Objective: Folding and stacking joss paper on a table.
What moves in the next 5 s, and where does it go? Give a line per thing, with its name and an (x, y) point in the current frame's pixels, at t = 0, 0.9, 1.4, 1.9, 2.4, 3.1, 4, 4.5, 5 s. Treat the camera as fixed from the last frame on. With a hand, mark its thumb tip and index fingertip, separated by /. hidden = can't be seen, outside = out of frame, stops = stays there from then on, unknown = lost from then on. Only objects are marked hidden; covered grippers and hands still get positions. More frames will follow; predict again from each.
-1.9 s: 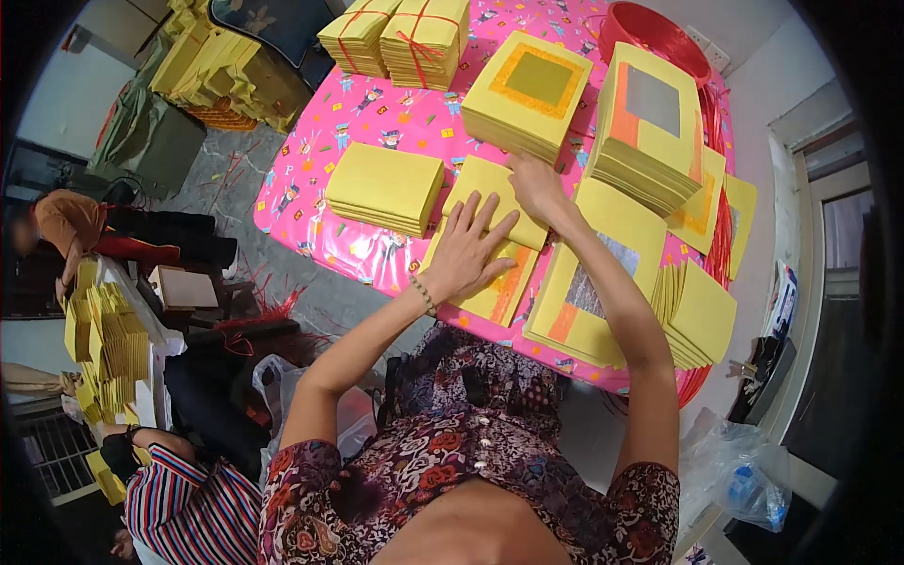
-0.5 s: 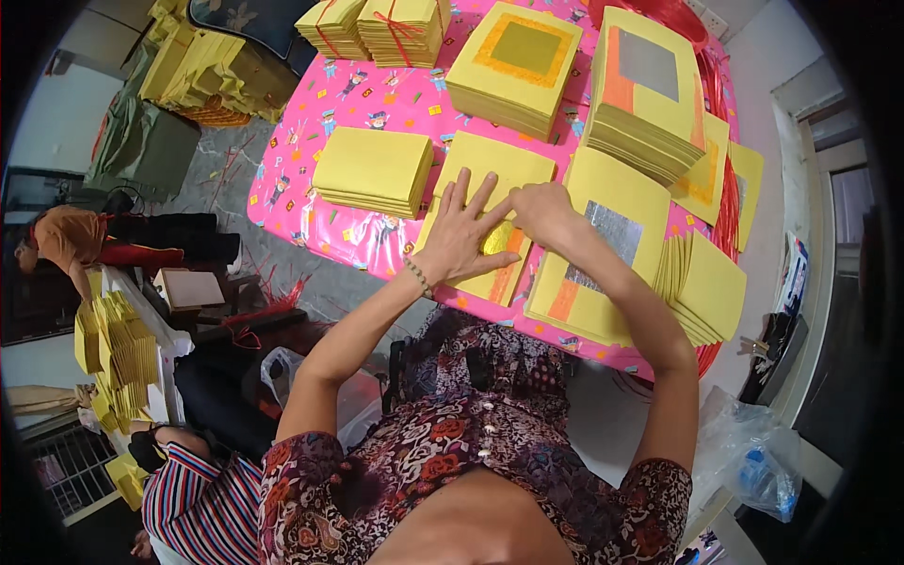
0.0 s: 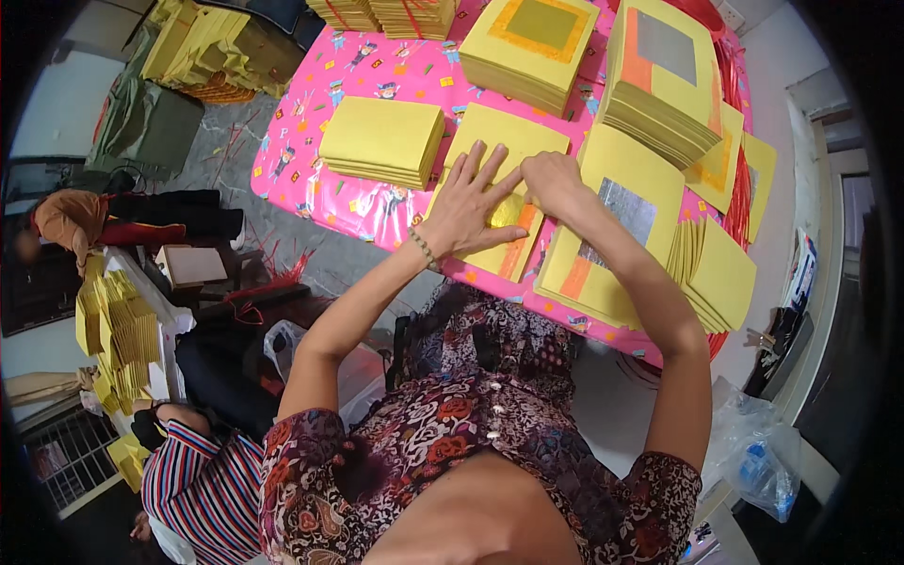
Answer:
yellow joss paper sheaf with gold foil: (506, 150) (510, 148) (507, 148) (513, 134) (507, 112) (390, 113) (396, 127) (397, 125) (403, 124)
left hand: (523, 233)/(519, 170) (509, 238)/(511, 171) (506, 228)/(484, 155) (513, 178)/(482, 123) (485, 116)/(450, 81) (359, 127)/(332, 111) (374, 146)/(341, 129) (370, 142)/(351, 122) (372, 140)/(360, 126)
right hand: (540, 190)/(533, 182) (546, 204)/(545, 177) (528, 201)/(541, 177) (536, 175)/(542, 171) (528, 167)/(546, 154) (427, 111)/(453, 77) (428, 129)/(443, 92) (430, 130)/(444, 94) (455, 132)/(466, 100)

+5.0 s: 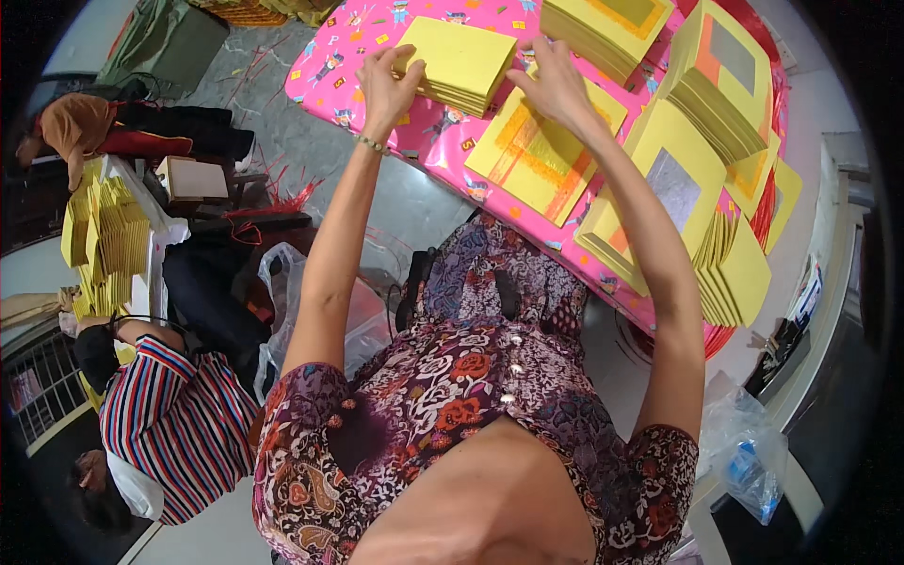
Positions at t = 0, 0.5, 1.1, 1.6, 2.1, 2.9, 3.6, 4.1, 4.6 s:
yellow joss paper sheaf with gold foil: (547, 147) (547, 147) (555, 129) (553, 130) (553, 131) (560, 125) (565, 98) stops
left hand: (421, 65)/(410, 49) (414, 60)/(392, 35) (488, 174)/(495, 152) (488, 170)/(495, 153) (486, 169)/(495, 154) (506, 163)/(498, 153) (562, 176)/(581, 132) unknown
right hand: (512, 72)/(529, 46) (541, 214)/(554, 184) (554, 193)/(570, 191) (554, 187)/(573, 185) (553, 188)/(572, 187) (540, 201)/(555, 188) (598, 102)/(603, 95) (582, 89)/(584, 74) (576, 92)/(576, 78)

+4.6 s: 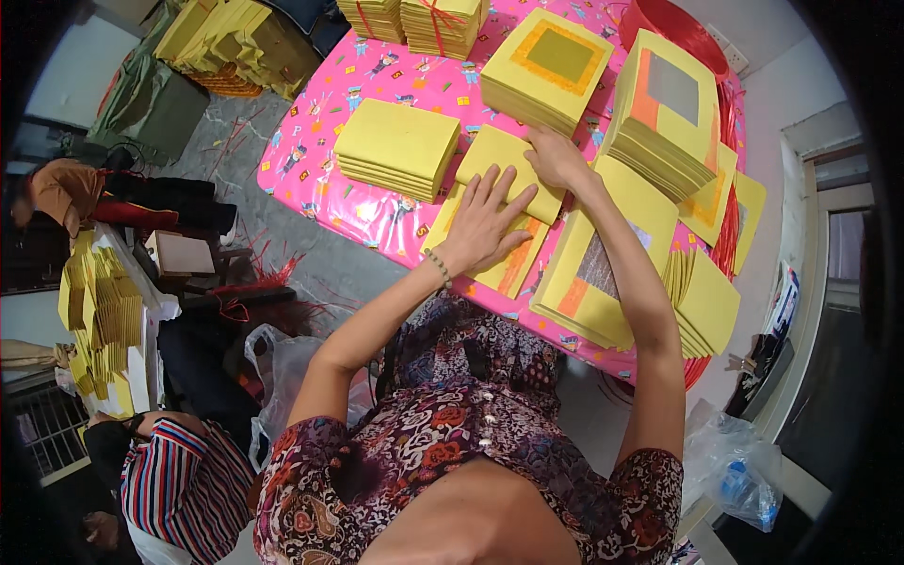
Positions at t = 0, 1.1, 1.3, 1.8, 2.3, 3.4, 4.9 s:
yellow joss paper sheaf with gold foil: (513, 172) (506, 170) (506, 170) (504, 169) (514, 167) (517, 168) (515, 145)
left hand: (531, 235)/(535, 188) (526, 241)/(528, 191) (525, 240)/(529, 190) (528, 244)/(529, 190) (532, 249)/(532, 189) (512, 250)/(511, 186) (504, 157)/(485, 138)
right hand: (528, 155)/(529, 141) (514, 165)/(520, 138) (512, 162)/(520, 136) (518, 161)/(522, 138) (534, 222)/(545, 210) (548, 224)/(558, 209) (545, 170)/(564, 152)

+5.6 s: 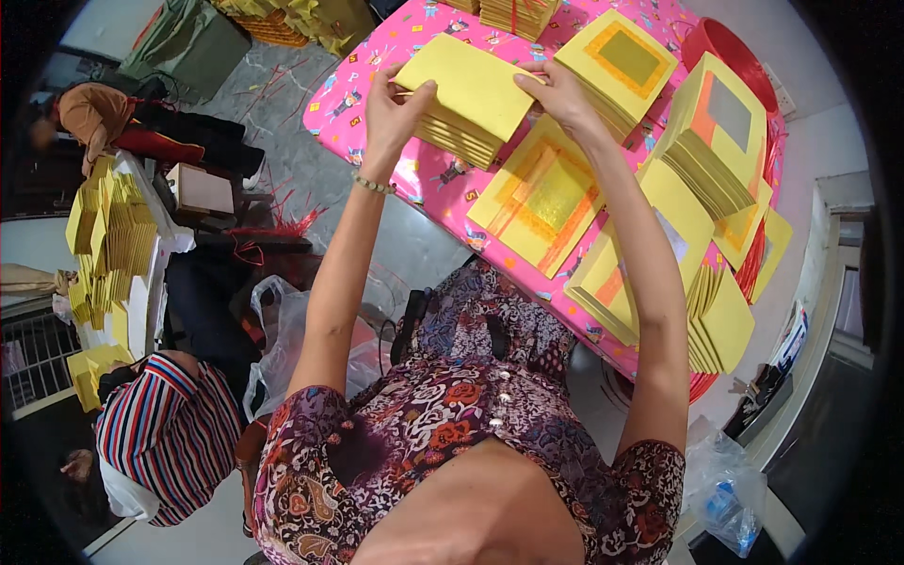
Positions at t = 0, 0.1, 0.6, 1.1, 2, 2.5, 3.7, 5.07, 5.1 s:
yellow joss paper sheaf with gold foil: (468, 86) (459, 86) (459, 101) (457, 107) (465, 98) stops
left hand: (434, 82)/(409, 66) (423, 89)/(396, 75) (428, 103)/(401, 92) (431, 111)/(402, 95) (420, 93)/(424, 81) (442, 158)/(435, 137) (475, 182)/(472, 148) (482, 214)/(493, 201) (482, 212)/(493, 200)
right hand: (514, 76)/(518, 71) (499, 78)/(507, 73) (496, 93)/(505, 87) (496, 93)/(506, 81) (555, 150)/(562, 144) (551, 218)/(556, 209) (551, 226)/(556, 217) (539, 239)/(555, 235) (540, 237)/(557, 234)

